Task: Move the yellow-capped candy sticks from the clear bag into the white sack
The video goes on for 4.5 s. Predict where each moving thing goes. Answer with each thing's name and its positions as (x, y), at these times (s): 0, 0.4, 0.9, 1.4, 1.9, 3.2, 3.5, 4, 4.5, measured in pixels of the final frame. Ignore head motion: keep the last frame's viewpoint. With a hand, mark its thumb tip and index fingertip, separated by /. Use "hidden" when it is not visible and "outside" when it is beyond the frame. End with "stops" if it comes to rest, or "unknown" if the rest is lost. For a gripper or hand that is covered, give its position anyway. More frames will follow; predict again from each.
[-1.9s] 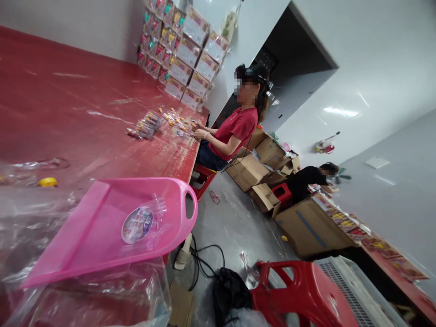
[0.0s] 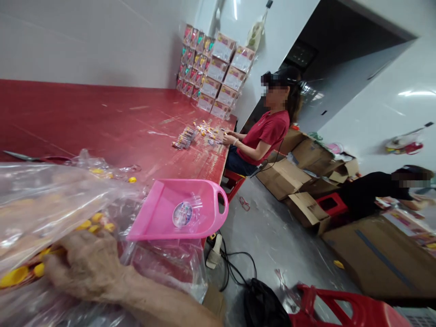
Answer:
right hand: (41, 259)/(49, 248) outside outside outside outside outside outside outside outside

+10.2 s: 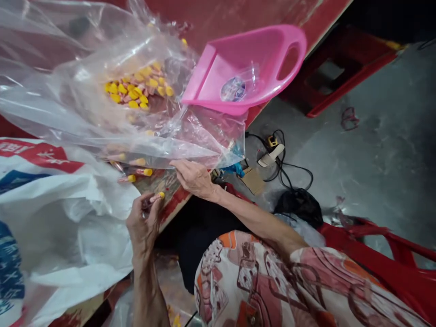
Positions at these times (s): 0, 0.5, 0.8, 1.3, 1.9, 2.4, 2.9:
yellow-capped candy stick: (156, 197) (151, 197) (155, 195) (144, 201) hidden hidden hidden
left hand: (160, 196)/(154, 195) (153, 195)/(148, 195) (158, 194)/(154, 193) (150, 196)/(148, 194) (153, 191)/(148, 186) (148, 190)/(148, 183) (150, 188)/(149, 182)
right hand: (176, 169)/(166, 163) (178, 167)/(168, 159) (179, 166)/(169, 158) (179, 168)/(169, 161) (179, 169)/(173, 163) stops

